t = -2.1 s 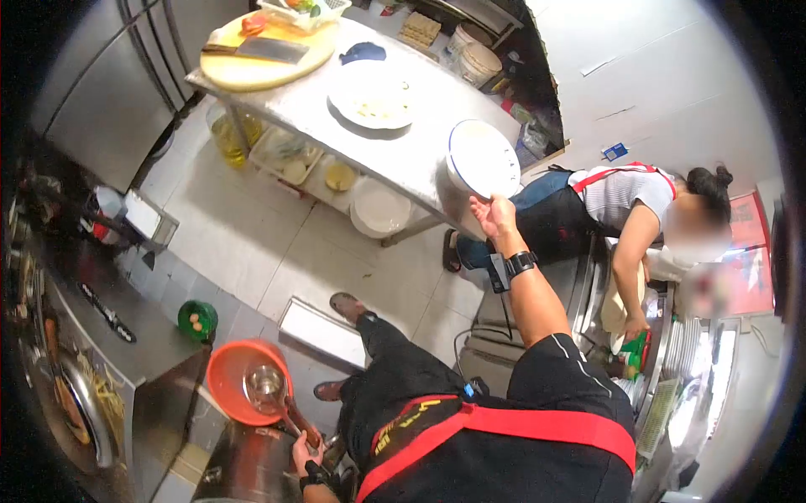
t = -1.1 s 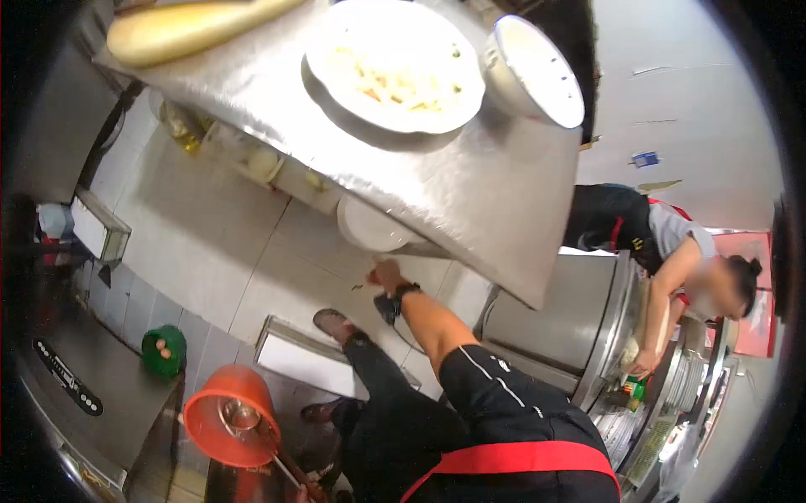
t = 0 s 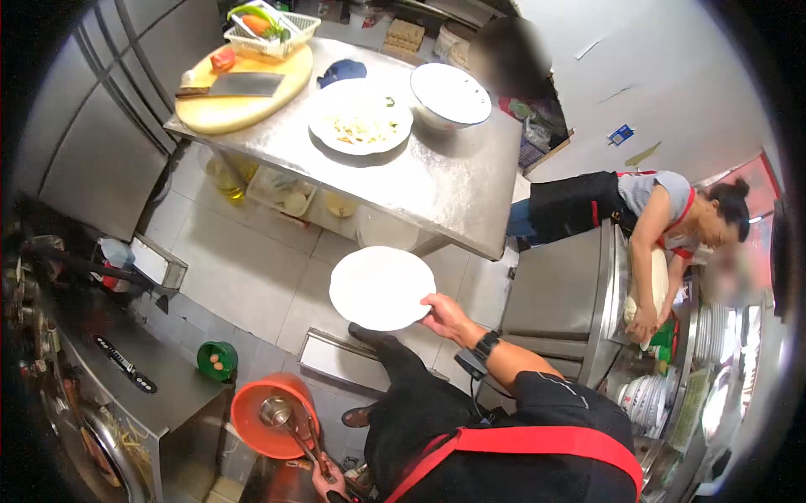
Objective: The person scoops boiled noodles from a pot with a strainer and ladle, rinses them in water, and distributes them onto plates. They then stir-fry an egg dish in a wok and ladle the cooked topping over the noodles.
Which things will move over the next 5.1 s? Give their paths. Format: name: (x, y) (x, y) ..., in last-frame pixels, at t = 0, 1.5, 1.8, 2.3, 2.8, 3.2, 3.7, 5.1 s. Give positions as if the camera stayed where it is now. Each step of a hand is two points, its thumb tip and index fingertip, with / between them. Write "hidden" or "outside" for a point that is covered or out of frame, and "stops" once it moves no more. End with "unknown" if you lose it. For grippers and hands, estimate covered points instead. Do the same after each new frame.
wire strainer with wooden handle: (280, 415) (257, 492) outside outside outside outside outside outside
long-handled deep steel ladle: (276, 411) outside outside outside outside outside outside outside
left hand: (314, 460)/(318, 454) outside outside outside outside outside outside outside
right hand: (421, 293)/(412, 288) (309, 464)/(315, 458) outside outside outside outside outside outside

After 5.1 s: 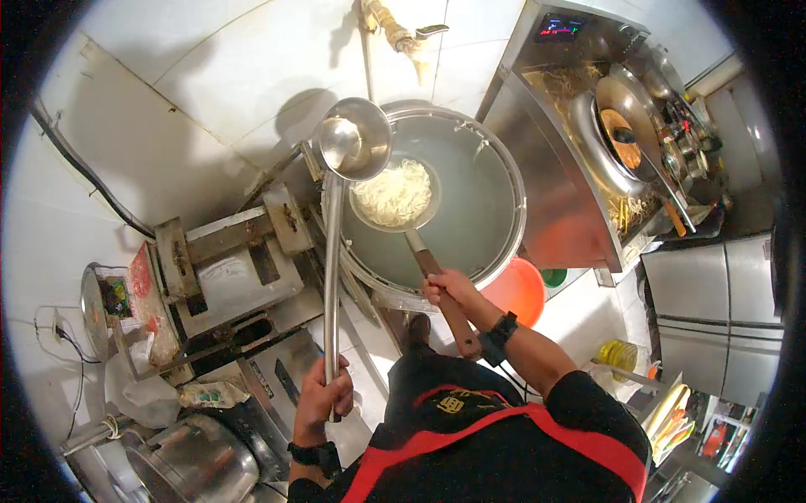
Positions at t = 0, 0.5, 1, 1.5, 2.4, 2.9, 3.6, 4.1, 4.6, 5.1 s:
wire strainer with wooden handle: (397, 195) (406, 198) (442, 204) (568, 265) (509, 303) (499, 296) (516, 297) (520, 299) (530, 313) (553, 329)
long-handled deep steel ladle: (353, 140) (361, 138) (398, 142) (541, 221) (496, 314) (494, 308) (490, 308) (494, 314) (492, 321) (506, 325)
batch of boiled noodles: (393, 194) (401, 198) (428, 197) (543, 262) (504, 300) (494, 293) (509, 292) (516, 293) (525, 304) (547, 320)
left hand: (348, 376)/(344, 362) (353, 366)/(348, 351) (362, 353)/(347, 337) (440, 415)/(439, 405) (452, 424)/(451, 422) (459, 420)/(456, 420) (456, 421)/(454, 419) (457, 424)/(455, 423) (450, 425)/(447, 425) (452, 418)/(448, 418)
right hand: (427, 272)/(428, 278) (416, 275)/(418, 278) (473, 312)/(471, 304) (554, 395)/(551, 385) (486, 343)/(487, 342) (477, 340)/(477, 342) (496, 338)/(494, 344) (497, 353)/(496, 355) (514, 388)/(513, 390) (532, 417)/(531, 418)

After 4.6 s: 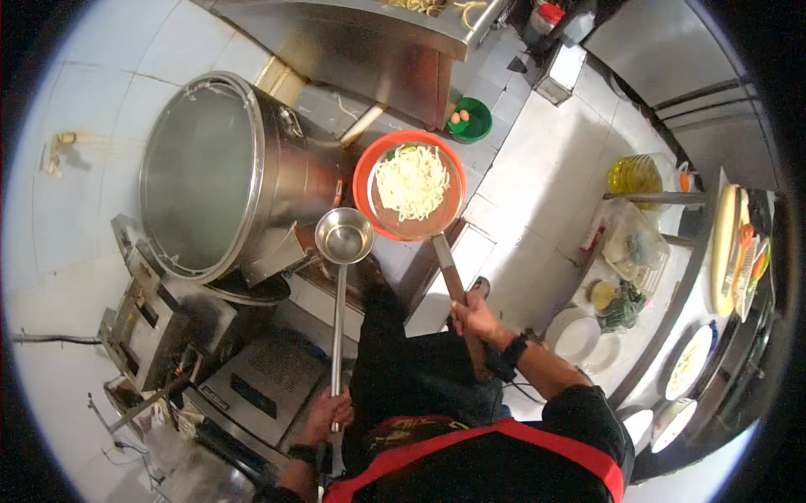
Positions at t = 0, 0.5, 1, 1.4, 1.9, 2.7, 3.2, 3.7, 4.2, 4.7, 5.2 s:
wire strainer with wooden handle: (414, 190) (426, 198) (390, 186) (381, 210) (440, 231) outside outside outside outside (652, 406) (400, 209)
long-handled deep steel ladle: (344, 235) (335, 240) (320, 245) (330, 246) (387, 225) (675, 438) (558, 283) (443, 252) (421, 252) (402, 231) (388, 215)
batch of boiled noodles: (412, 182) (433, 182) (413, 155) (401, 180) (430, 155) (639, 457) (622, 444) (618, 438) stops
left hand: (348, 390)/(346, 390) (336, 383)/(333, 384) (330, 379)/(324, 379) (324, 371)/(319, 373) (298, 391)/(295, 390) (507, 441)/(508, 435) (381, 342)/(380, 341) (348, 290)/(329, 288) (367, 266)/(362, 275) (353, 240)/(350, 246) (322, 251)/(339, 265)
right hand: (452, 300)/(455, 302) (475, 341)/(478, 342) (492, 393)/(492, 390) (465, 381)/(467, 377) (476, 448)/(478, 450) outside outside outside outside (545, 464)/(536, 465) (362, 237)/(354, 244)

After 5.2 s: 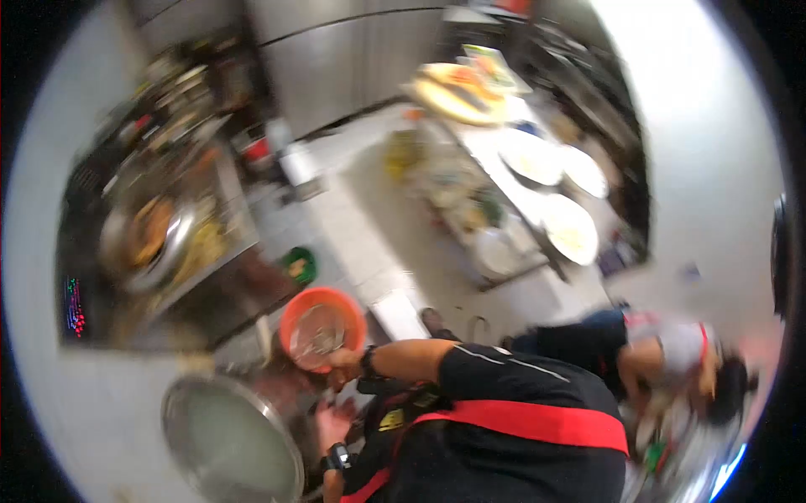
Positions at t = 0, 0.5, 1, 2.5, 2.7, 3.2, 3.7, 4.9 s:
long-handled deep steel ladle: (320, 345) (322, 310) hidden hidden hidden hidden (306, 264) hidden
long shallow metal wok ladle: hidden hidden hidden (145, 234) (145, 234) (145, 234) (151, 238) (132, 205)
left hand: (321, 394)/(336, 390) (343, 404)/(345, 403) (334, 279)/(333, 275) (275, 155)/(277, 163) (233, 187)/(238, 194) (220, 162)/(225, 162) (266, 188)/(270, 190) (267, 194)/(265, 201)
right hand: (324, 365)/(325, 372) (338, 336)/(341, 341) (464, 171)/(459, 176) (373, 73)/(366, 79) (293, 73)/(289, 80) (214, 149)/(199, 152) (190, 149)/(192, 154) (198, 132)/(195, 135)

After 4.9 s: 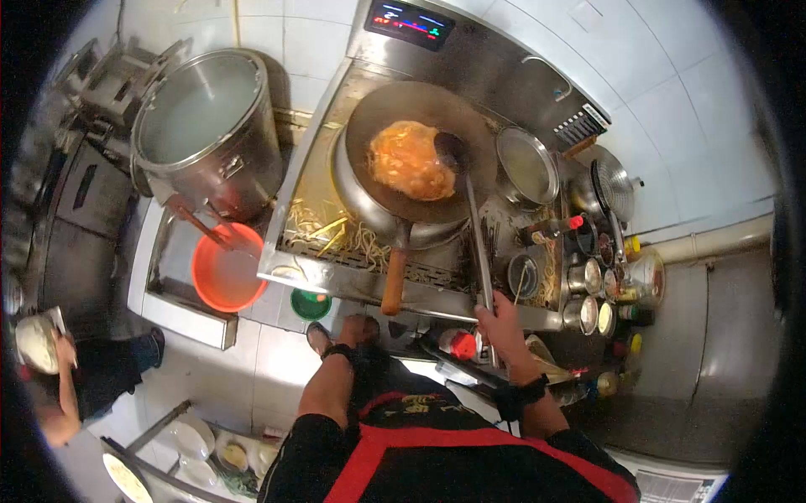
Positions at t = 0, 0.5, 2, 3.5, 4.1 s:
wok with wooden handle: (421, 151) (421, 151) (222, 324) outside outside
long shallow metal wok ladle: (451, 151) (478, 143) (264, 298) hidden outside
left hand: (371, 326)/(368, 318) (368, 304)/(364, 301) (323, 482)/(320, 474) outside outside
right hand: (478, 305)/(481, 297) (488, 326)/(489, 318) (439, 396)/(422, 387) unknown

